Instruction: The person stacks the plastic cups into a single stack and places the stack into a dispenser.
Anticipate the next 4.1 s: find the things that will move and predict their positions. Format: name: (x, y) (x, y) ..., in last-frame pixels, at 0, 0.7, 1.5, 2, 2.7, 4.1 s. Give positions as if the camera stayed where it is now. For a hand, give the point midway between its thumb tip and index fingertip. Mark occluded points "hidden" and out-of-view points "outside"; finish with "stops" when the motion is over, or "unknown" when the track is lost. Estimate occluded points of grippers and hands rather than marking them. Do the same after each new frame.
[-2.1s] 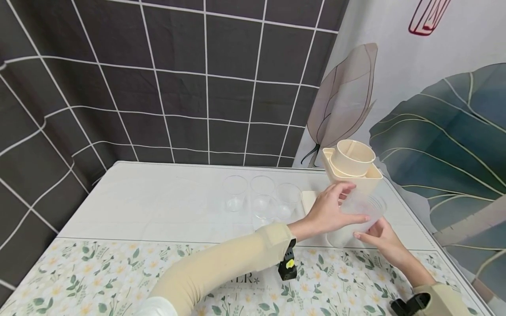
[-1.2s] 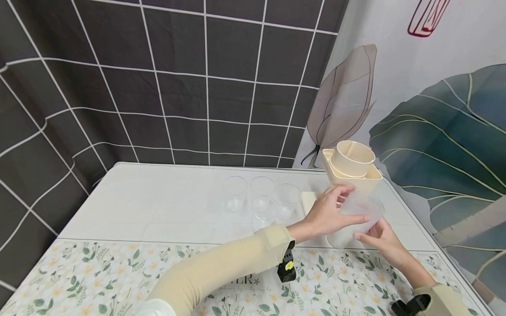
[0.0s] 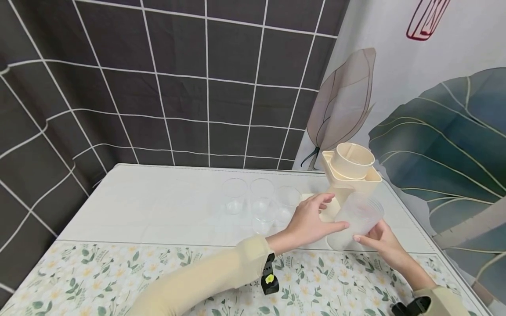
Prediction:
left hand: (346, 209) (318, 196) (259, 170) unknown

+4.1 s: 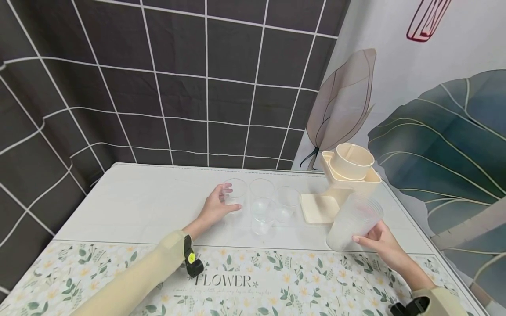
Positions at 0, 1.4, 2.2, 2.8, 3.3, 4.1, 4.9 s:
clear plastic cup: (234, 196) (232, 189) (240, 179) (249, 176) (260, 174) (283, 177) (305, 182)
left hand: (238, 195) (234, 188) (242, 179) (252, 175) (265, 174) (288, 177) (308, 183)

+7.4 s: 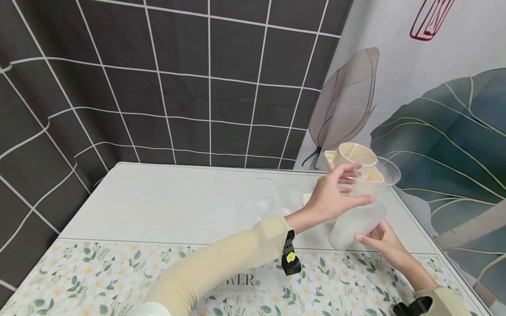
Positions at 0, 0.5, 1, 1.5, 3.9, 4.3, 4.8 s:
clear plastic cup: (372, 180) (378, 187) (378, 192) (373, 199) (364, 214) (364, 214) hidden
left hand: (371, 182) (376, 189) (378, 187) (375, 192) (370, 202) (367, 204) (356, 206)

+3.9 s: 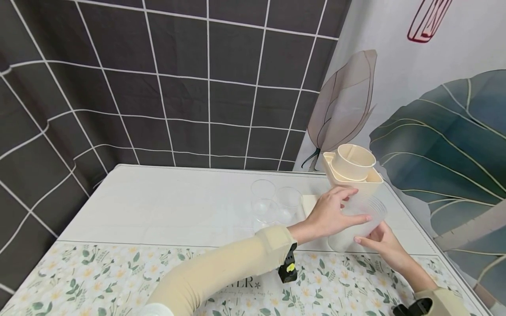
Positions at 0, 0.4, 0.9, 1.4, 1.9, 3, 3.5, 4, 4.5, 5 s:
left hand: (368, 203) (366, 205) (355, 207) (332, 214) (308, 213) (268, 209) (269, 214) (269, 214) (272, 216) (282, 216)

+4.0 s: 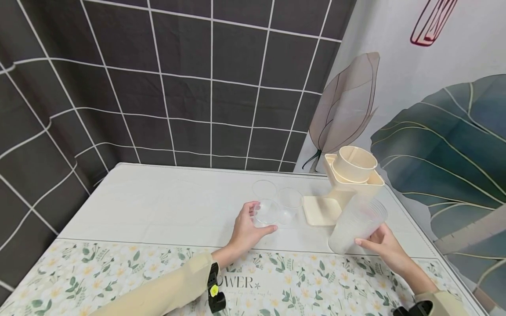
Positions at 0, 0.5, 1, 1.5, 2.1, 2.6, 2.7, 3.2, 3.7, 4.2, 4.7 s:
clear plastic cup: (266, 216) (268, 216) (275, 216) (285, 212) (302, 205) (314, 202) (318, 202) (335, 204) (346, 201) (353, 192) (362, 182)
left hand: (270, 215) (273, 216) (283, 216) (295, 211) (310, 204) (324, 200) (329, 201) (344, 201) (354, 194) (357, 186) (364, 176)

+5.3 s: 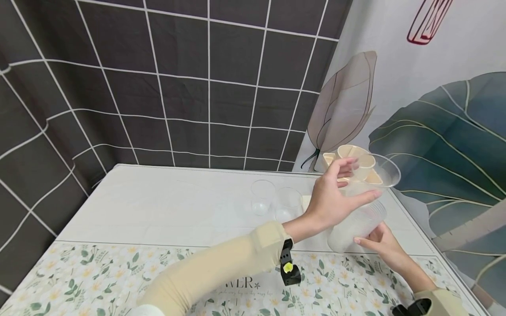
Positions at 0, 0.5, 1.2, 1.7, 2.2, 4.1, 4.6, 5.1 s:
clear plastic cup: (371, 179) (377, 184) (374, 190) (371, 195) (368, 202) (364, 214) stops
left hand: (372, 175) (378, 179) (375, 184) (374, 187) (371, 193) (369, 204) stops

